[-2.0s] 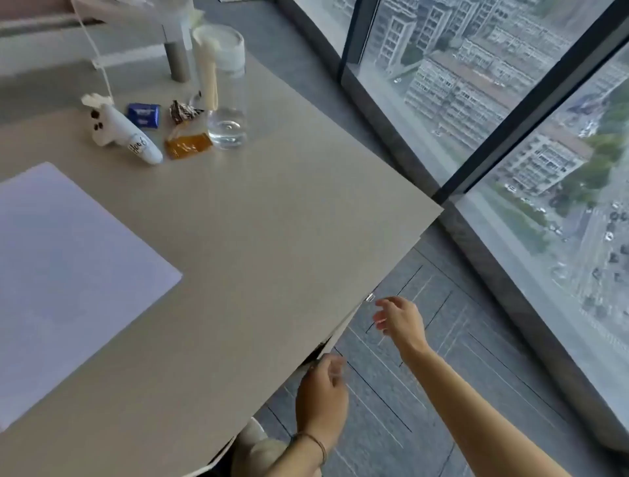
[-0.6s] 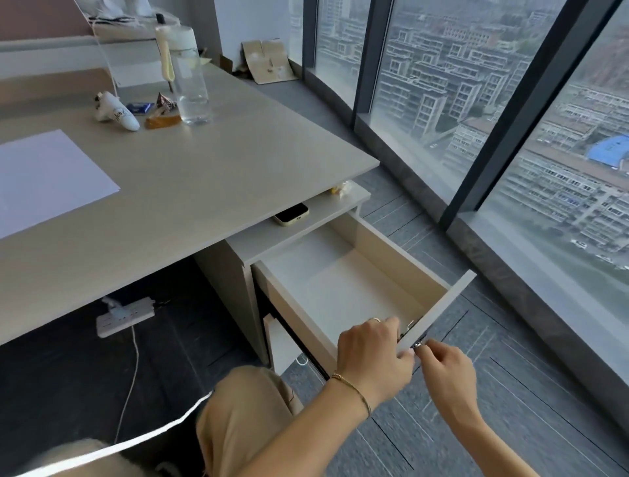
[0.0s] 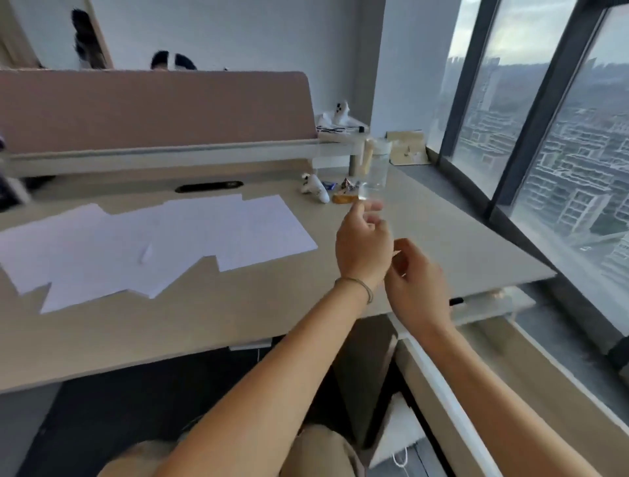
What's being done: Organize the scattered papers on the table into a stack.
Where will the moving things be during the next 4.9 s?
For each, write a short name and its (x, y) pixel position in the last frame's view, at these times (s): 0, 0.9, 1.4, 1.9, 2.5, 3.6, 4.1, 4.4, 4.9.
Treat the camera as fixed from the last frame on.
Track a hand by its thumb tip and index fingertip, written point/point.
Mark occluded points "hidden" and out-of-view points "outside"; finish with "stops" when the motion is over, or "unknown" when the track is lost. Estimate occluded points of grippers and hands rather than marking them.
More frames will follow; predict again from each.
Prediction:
stack of white paper sheets: (162, 246) (169, 237) (165, 216) (157, 231) (159, 227) (136, 215) (136, 234) stops
left hand: (378, 221)/(386, 207) (184, 236)/(166, 216) (181, 221)/(188, 211) (209, 239)/(199, 226) (205, 236)/(194, 214) (77, 228)/(86, 217) (113, 223)/(109, 211) (117, 231)/(112, 215) (117, 234)/(112, 216)
right hand: (387, 263)/(379, 253) (234, 240)/(245, 223) (243, 217)/(253, 201) (269, 224)/(274, 217) (259, 203)/(263, 211) (172, 180)/(177, 181) (185, 216)/(203, 205) (188, 215)/(201, 215) (169, 212)/(179, 215)

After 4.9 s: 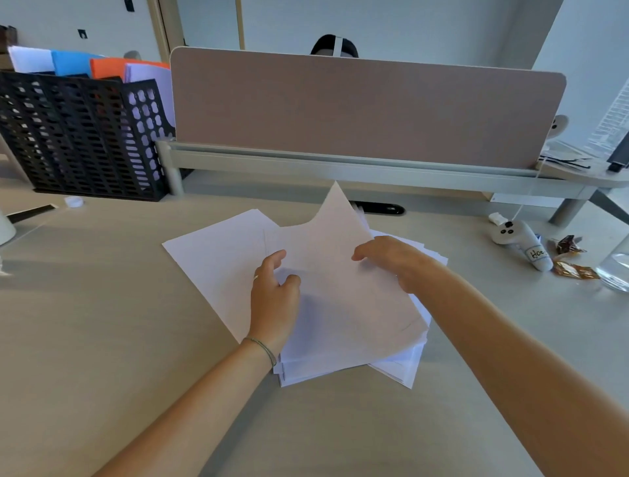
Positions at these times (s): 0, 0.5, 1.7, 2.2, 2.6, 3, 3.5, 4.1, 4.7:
stack of white paper sheets: (329, 295) (331, 292) (364, 307) (368, 305) (405, 258) (327, 219) (321, 286) (342, 298) (367, 303)
left hand: (290, 276)/(285, 248) (290, 276)/(287, 248) (339, 285)/(323, 258) (328, 275)/(322, 251) (284, 292)/(286, 284) (244, 264)/(248, 261) (254, 253)/(233, 239) (289, 252)/(256, 240) (320, 269)/(308, 261)
right hand: (353, 258)/(357, 258) (348, 247)/(345, 252) (402, 272)/(419, 248) (402, 291)/(400, 289) (425, 224)/(413, 218) (367, 211)/(358, 200) (360, 275)/(374, 226) (389, 300)/(402, 241) (412, 286)/(427, 256)

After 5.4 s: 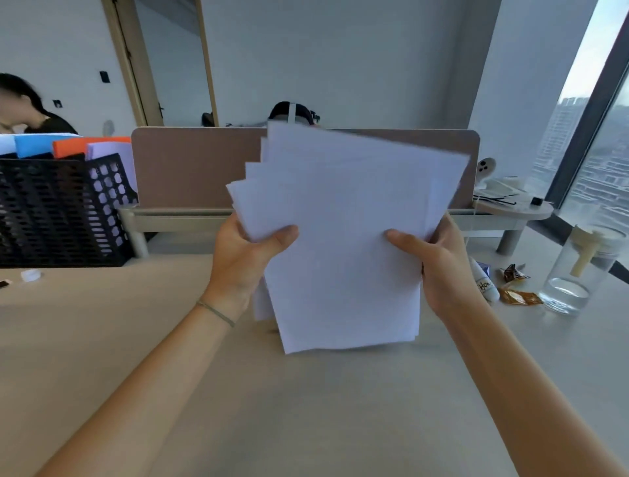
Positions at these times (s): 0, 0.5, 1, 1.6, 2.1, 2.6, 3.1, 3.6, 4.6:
stack of white paper sheets: (346, 241) (342, 286) (364, 194) (356, 252) (362, 246) (327, 236) (336, 294) (345, 268) (342, 262)
left hand: (295, 232)/(281, 208) (291, 232)/(281, 212) (312, 246)/(311, 221) (316, 251)/(308, 221) (292, 204)/(286, 168) (291, 181)/(269, 174) (260, 297)/(270, 274) (259, 270)/(250, 241) (279, 247)/(287, 238)
right hand: (389, 238)/(399, 208) (390, 286)/(390, 250) (399, 228)/(403, 219) (390, 259)/(393, 240) (395, 265)/(394, 244) (419, 267)/(415, 252) (418, 285)/(410, 264) (417, 248)/(417, 226) (393, 244)/(388, 235)

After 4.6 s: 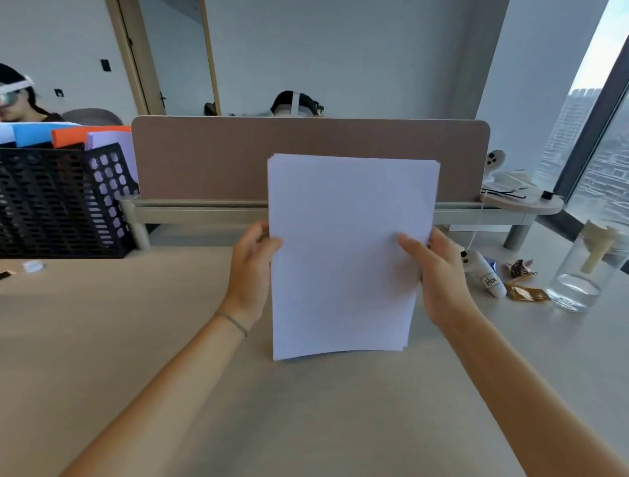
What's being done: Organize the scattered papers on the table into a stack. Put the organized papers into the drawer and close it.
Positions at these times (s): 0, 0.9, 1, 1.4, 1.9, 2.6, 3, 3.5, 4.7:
stack of white paper sheets: (347, 256) (371, 242) (414, 230) outside hidden outside outside outside hidden
left hand: (282, 240)/(290, 230) (310, 253)/(308, 246) (356, 249)/(344, 242) outside outside outside outside unknown
right hand: (400, 238)/(394, 229) (424, 257)/(420, 224) (479, 250)/(473, 212) outside unknown

